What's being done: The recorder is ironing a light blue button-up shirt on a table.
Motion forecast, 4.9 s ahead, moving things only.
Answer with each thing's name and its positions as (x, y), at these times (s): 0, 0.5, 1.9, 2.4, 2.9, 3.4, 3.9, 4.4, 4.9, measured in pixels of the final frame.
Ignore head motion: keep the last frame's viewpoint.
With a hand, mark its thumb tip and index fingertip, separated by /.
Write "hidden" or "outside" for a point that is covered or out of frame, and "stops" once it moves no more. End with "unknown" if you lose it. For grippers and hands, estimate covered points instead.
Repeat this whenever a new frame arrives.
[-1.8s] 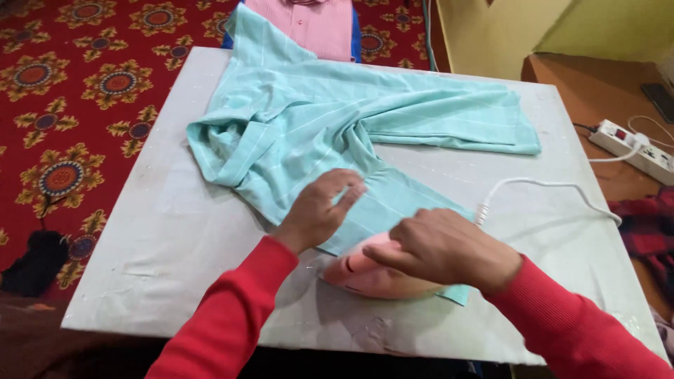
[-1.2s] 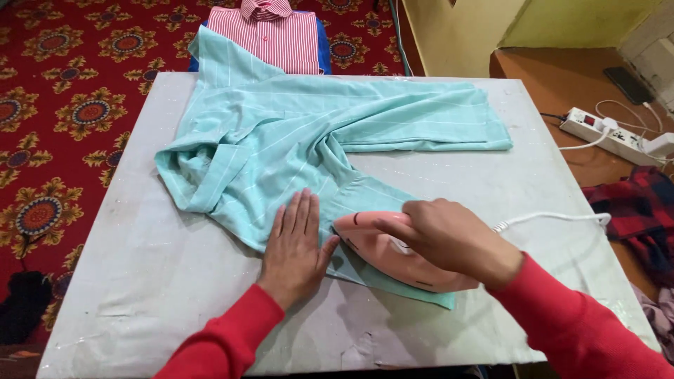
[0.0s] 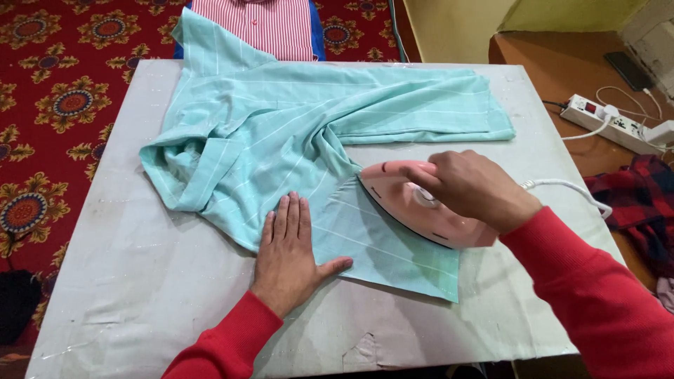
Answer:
pink electric iron: (427, 205) (465, 206) (370, 266) (453, 285) (413, 229) (474, 201) (604, 101) (593, 110) (591, 110)
left hand: (352, 262)/(297, 197) (375, 220)/(372, 165) (318, 207)/(312, 167) (355, 232)/(357, 190) (357, 262)/(316, 197) (356, 258)/(316, 196) (322, 264)/(324, 210) (289, 251)/(292, 241) (282, 237)/(281, 227)
right hand: (417, 175)/(419, 175) (451, 175)/(480, 196) (333, 242)/(380, 243) (432, 263)/(458, 265) (401, 205)/(414, 205) (463, 171)/(471, 171) (561, 144)/(586, 129) (544, 153)/(564, 139) (435, 245)/(438, 219)

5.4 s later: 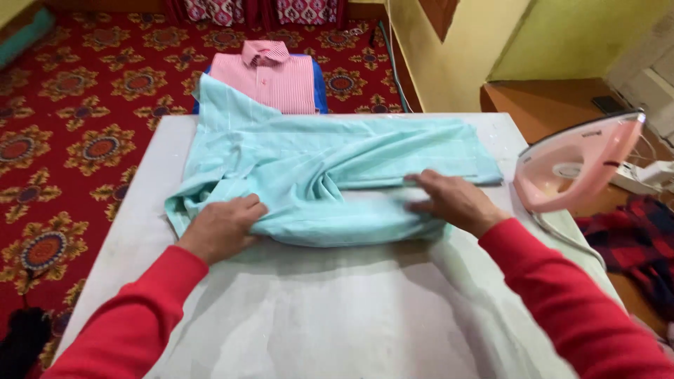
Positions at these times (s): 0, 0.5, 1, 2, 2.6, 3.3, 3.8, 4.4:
light blue button-up shirt: (321, 179) (338, 167) (316, 181) (299, 277) (271, 270) (296, 251) (300, 237) (300, 212)
left hand: (262, 239)/(260, 215) (236, 187)/(225, 131) (218, 206)/(218, 196) (305, 194)/(289, 168) (221, 109)/(220, 108) (162, 109)/(162, 114) (150, 99)/(151, 100) (193, 87)/(189, 88)
right hand: (414, 187)/(417, 169) (430, 163)/(428, 153) (446, 189)/(431, 176) (370, 263)/(388, 271) (391, 317)/(390, 325) (426, 244)/(428, 233) (429, 216)/(430, 202) (431, 175)/(431, 181)

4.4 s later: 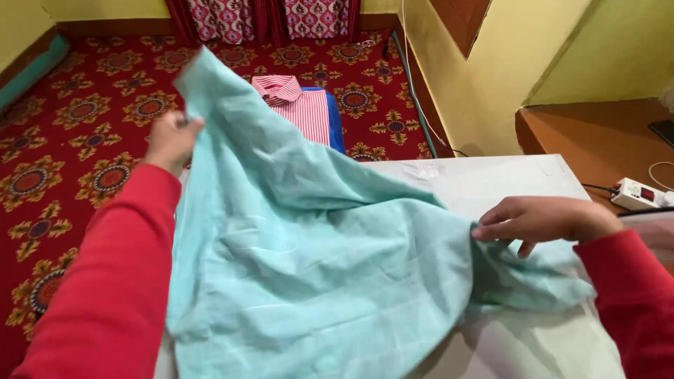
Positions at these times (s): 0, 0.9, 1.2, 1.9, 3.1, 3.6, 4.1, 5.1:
light blue button-up shirt: (321, 258) (333, 248) (327, 247) (334, 282) (364, 259) (369, 250) (345, 277) (319, 272)
left hand: (201, 120)/(197, 121) (187, 303)/(151, 320) outside/(209, 374) outside (225, 148)/(212, 169) (241, 123)/(237, 118) (202, 246)/(199, 219) (535, 255)/(502, 238)
right hand: (480, 226)/(477, 230) (527, 253)/(549, 231) (545, 276)/(553, 271) (593, 360)/(597, 332) (523, 149)/(522, 146) (510, 151)/(516, 155) (511, 293)/(522, 257) (546, 297)/(549, 272)

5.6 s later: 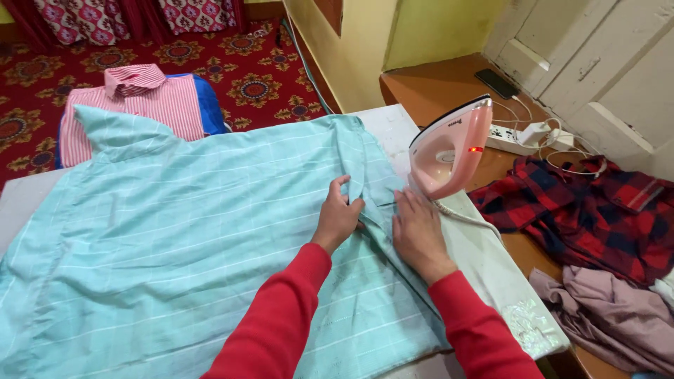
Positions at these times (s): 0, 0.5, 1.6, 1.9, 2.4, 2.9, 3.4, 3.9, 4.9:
light blue button-up shirt: (216, 247) (252, 258) (242, 264) (244, 262) (239, 274) (243, 258) stops
left hand: (362, 200)/(348, 178) (162, 306)/(140, 275) outside outside (27, 257)/outside (42, 213)/(37, 206) (181, 279)/(152, 228) (167, 266)/(154, 230) (184, 265)/(152, 226)
right hand: (399, 216)/(405, 195) (413, 227)/(421, 219) (452, 291)/(467, 297) (447, 296)/(475, 288) (389, 178)/(398, 161) (326, 160)/(324, 153) (185, 213)/(191, 210) (181, 217)/(186, 224) (206, 212)/(207, 207)

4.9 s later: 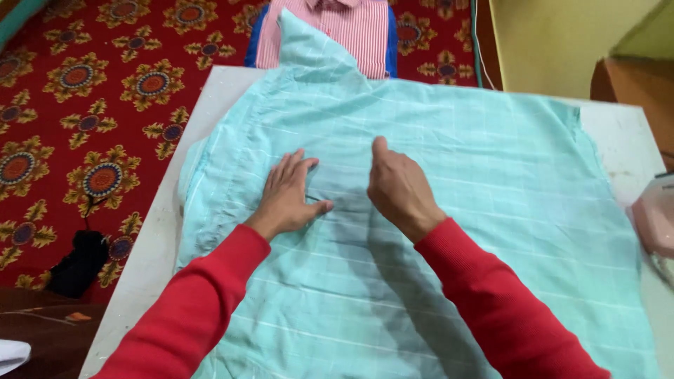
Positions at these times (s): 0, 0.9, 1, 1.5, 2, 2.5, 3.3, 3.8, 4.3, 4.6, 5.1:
pink electric iron: (656, 219) (656, 219) (656, 219) (656, 219) (656, 219) (656, 219) (656, 219) outside (338, 234) (314, 217) (294, 229)
light blue button-up shirt: (400, 237) (400, 237) (400, 237) (400, 237) (400, 191) (384, 209) stops
left hand: (332, 206)/(314, 159) (307, 201)/(299, 165) (306, 200)/(298, 165) (292, 170)/(279, 136) (258, 89)/(256, 95) (271, 101)/(261, 78) (230, 222)/(204, 193) (265, 283)/(249, 234) (262, 274)/(224, 234) (269, 299)/(200, 246) (247, 314)/(178, 270)
right hand: (380, 166)/(382, 160) (391, 178)/(403, 188) (428, 172)/(435, 182) (618, 64)/outside (582, 101)/(588, 102) (499, 154)/(525, 127) (629, 266)/(673, 252) outside (306, 227)/(339, 217) (276, 202)/(314, 189) (251, 226)/(294, 207)

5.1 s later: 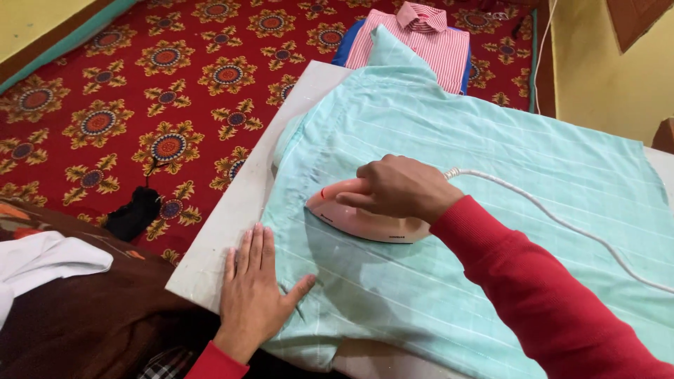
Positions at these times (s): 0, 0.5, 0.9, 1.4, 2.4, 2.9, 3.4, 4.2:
pink electric iron: (371, 211) (352, 229) (334, 278) (342, 245) (339, 211) (307, 237) (358, 271) (442, 242)
light blue button-up shirt: (463, 226) (448, 231) (447, 227) (451, 228) (446, 221) (443, 224) (456, 226) (456, 226)
left hand: (311, 278)/(262, 227) (257, 263)/(231, 230) (259, 266)/(234, 241) (252, 244)/(231, 229) (269, 207)/(243, 189) (234, 248)/(222, 234) (268, 232)/(259, 207) (311, 221)/(304, 188)
right hand: (343, 197)/(375, 192) (318, 219)/(355, 217) (298, 267)/(341, 260) (309, 232)/(346, 230) (306, 186)/(341, 192) (266, 218)/(315, 216) (327, 259)/(368, 259) (426, 219)/(448, 218)

